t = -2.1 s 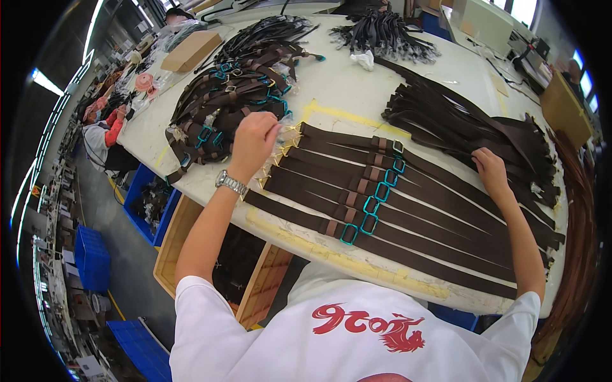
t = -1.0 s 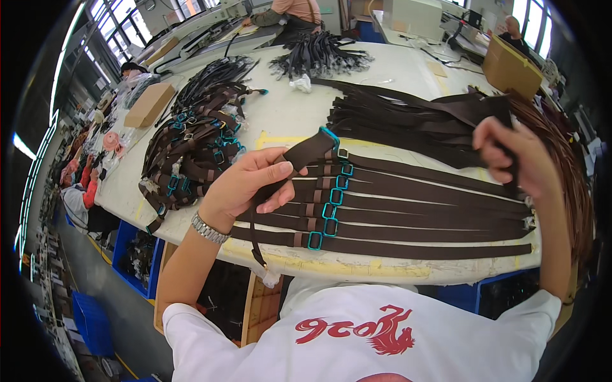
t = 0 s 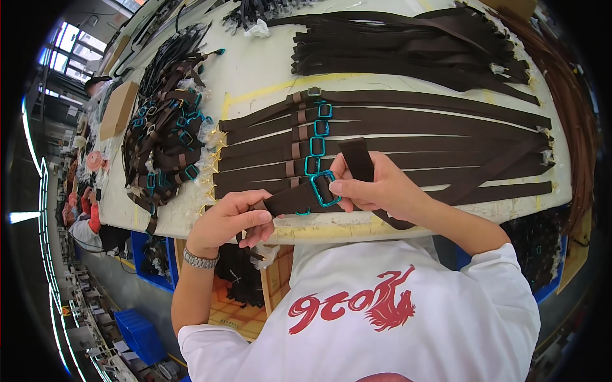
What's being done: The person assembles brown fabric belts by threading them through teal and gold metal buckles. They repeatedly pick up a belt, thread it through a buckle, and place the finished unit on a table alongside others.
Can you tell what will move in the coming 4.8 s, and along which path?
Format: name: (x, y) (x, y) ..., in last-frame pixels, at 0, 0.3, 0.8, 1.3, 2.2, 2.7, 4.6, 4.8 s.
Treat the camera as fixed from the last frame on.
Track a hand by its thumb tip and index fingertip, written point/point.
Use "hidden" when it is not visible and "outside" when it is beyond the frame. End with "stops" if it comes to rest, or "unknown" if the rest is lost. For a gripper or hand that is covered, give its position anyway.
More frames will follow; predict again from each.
short brown strap with teal buckle and gold clasp: (260, 207) (240, 187) (285, 176) (280, 181) (303, 213) (307, 233) (306, 225) (304, 225)
long brown fabric strap: (457, 190) (457, 190) (462, 191) (459, 191) (429, 212) (429, 217) (426, 209) (426, 209)
left hand: (268, 214)/(278, 214) (226, 198)/(234, 180) (339, 217)/(342, 175) (330, 217)/(330, 177) (339, 267)/(348, 235) (339, 289)/(347, 255) (345, 275)/(328, 265) (354, 273)/(340, 267)
right hand: (333, 185)/(335, 179) (329, 190)/(331, 181) (347, 196)/(349, 191) (369, 192)/(356, 218) (351, 256)/(359, 279) (353, 273)/(357, 287) (352, 258)/(345, 244) (352, 252)/(347, 239)

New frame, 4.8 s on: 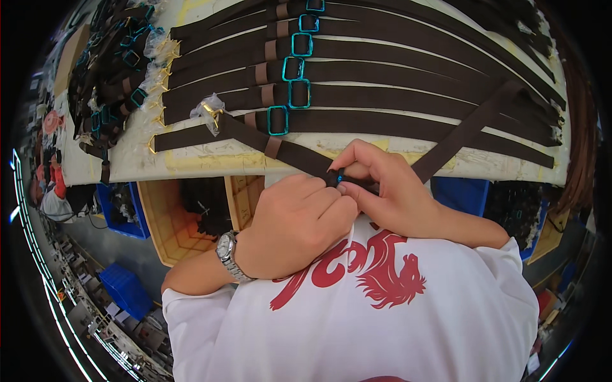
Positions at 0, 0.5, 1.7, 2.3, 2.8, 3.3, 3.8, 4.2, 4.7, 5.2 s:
short brown strap with teal buckle and gold clasp: (280, 150) (277, 136) (408, 155) (409, 162) (410, 164) (412, 162) (412, 166) (406, 160) (400, 160) (402, 156)
long brown fabric strap: (447, 147) (456, 140) (486, 130) (446, 159) (446, 160) (448, 158) (445, 160) (444, 157) (442, 153) (445, 151)
left hand: (346, 217)/(330, 211) (311, 190)/(308, 177) (286, 167)/(286, 162) (305, 205)/(306, 219) (319, 224)/(316, 230) (311, 210)/(311, 224) (321, 224)/(312, 241) (310, 198)/(315, 220) (318, 237)/(310, 236) (311, 224)/(313, 223)
right hand: (344, 189)/(338, 171) (337, 195)/(329, 157) (340, 166)/(327, 144) (338, 206)/(322, 191) (345, 204)/(326, 188) (345, 205)/(333, 189) (350, 217)/(335, 195) (339, 231)/(318, 175) (347, 245)/(317, 206) (342, 243)/(319, 200)

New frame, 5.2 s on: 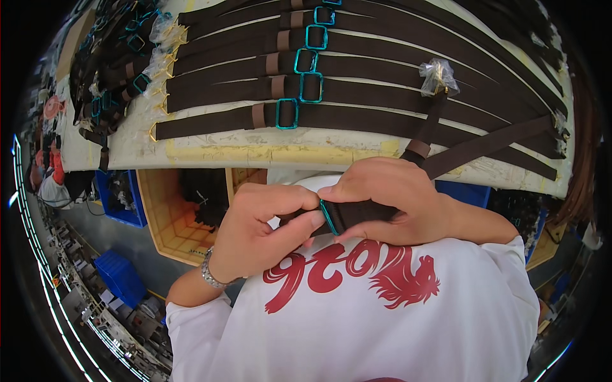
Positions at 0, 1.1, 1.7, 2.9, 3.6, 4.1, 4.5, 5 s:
short brown strap with teal buckle and gold clasp: (413, 158) (419, 161) (431, 168) (427, 151) stops
long brown fabric strap: (457, 156) (467, 160) (479, 166) (473, 152) stops
left hand: (316, 222)/(318, 221) (329, 214)/(332, 216) (346, 228)/(347, 226) (344, 190)/(345, 201) (341, 195)/(341, 207) (348, 202)/(344, 211) (340, 203)/(339, 197) (346, 196)/(346, 204)
right hand: (347, 243)/(327, 198) (355, 242)/(340, 194) (365, 250)/(356, 195) (361, 226)/(358, 171) (362, 231)/(351, 179) (365, 229)/(353, 182) (357, 221)/(350, 168) (364, 226)/(355, 179)

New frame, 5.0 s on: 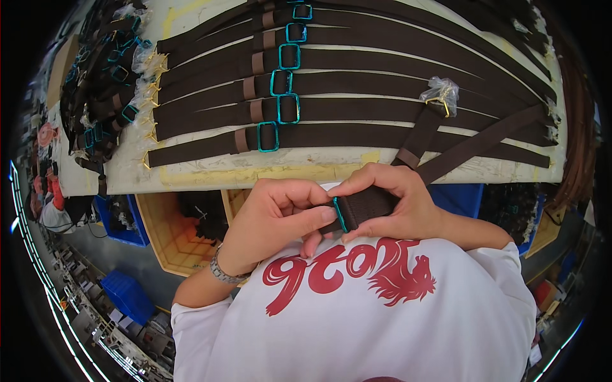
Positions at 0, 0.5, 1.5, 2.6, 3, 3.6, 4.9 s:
short brown strap with teal buckle and gold clasp: (404, 162) (406, 163) (388, 160) (388, 139) (389, 145) (380, 140) (351, 149)
long brown fabric strap: (453, 157) (455, 162) (504, 141) (483, 137) (482, 144) (473, 146) (459, 143)
left hand: (330, 213)/(331, 220) (330, 214)/(347, 193) (285, 166)/(291, 171) (323, 148)/(327, 145) (350, 152)/(349, 154) (347, 162)/(339, 149) (343, 157)/(325, 165)
right hand: (351, 239)/(337, 196) (348, 245)/(333, 200) (405, 167)/(376, 141) (395, 80)/(355, 66) (363, 137)/(348, 140) (341, 138)/(341, 138) (364, 99)/(310, 131)

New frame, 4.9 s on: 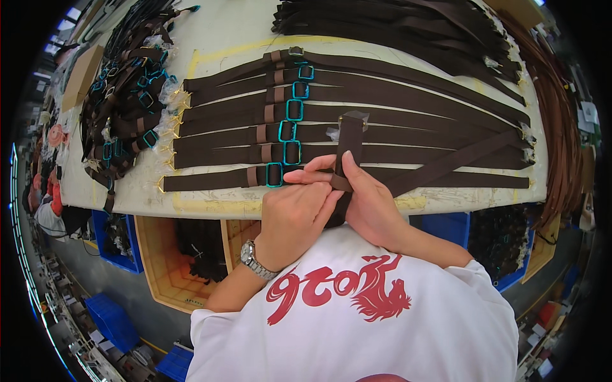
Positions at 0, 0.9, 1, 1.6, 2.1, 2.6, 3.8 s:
short brown strap with teal buckle and gold clasp: (342, 184) (299, 192) (295, 198) (280, 223) (273, 238) (302, 243) (285, 252)
long brown fabric strap: (428, 173) (413, 178) (413, 176) (415, 181) (422, 174) (422, 173) (428, 183)
left hand: (336, 193)/(322, 199) (286, 217)/(279, 197) (282, 201)/(272, 205) (274, 205)/(269, 198) (227, 217)/(211, 222) (306, 261)/(300, 243) (292, 260)/(296, 248)
right hand: (352, 145)/(310, 169) (296, 209)/(295, 228) (292, 223)/(295, 215) (319, 243)/(329, 236) (360, 259)/(371, 250) (348, 255)/(357, 244) (342, 278)/(326, 255)

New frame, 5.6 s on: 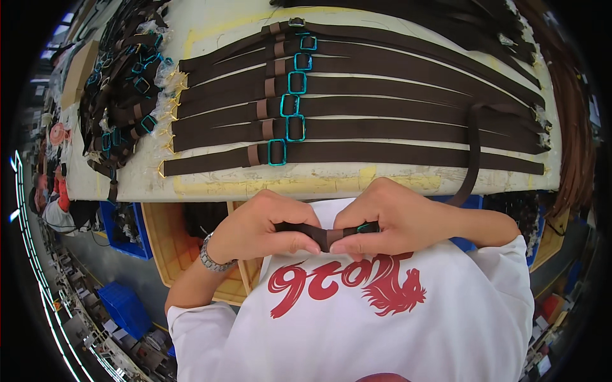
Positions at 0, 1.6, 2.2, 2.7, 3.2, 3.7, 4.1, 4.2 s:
short brown strap with teal buckle and gold clasp: (292, 228) (245, 47) (248, 52) stops
long brown fabric strap: (473, 162) (453, 58) stops
long brown fabric strap: hidden (472, 32) (468, 56) (388, 40) (442, 113) (486, 160) (471, 167) (477, 166)
left hand: (317, 250)/(310, 241) (269, 60)/(269, 53) (314, 81)/(331, 88) (187, 125)/(195, 125) (323, 126)/(325, 124) (147, 114)/(140, 104) (148, 106)/(146, 105) (144, 109)/(143, 107)
right hand: (340, 254)/(347, 251) (371, 3)/outside (372, 89)/(337, 65) (531, 37)/(527, 20) (515, 81)/(509, 41) (336, 177)/(330, 189) (336, 136)/(351, 156) (332, 136)/(346, 156)

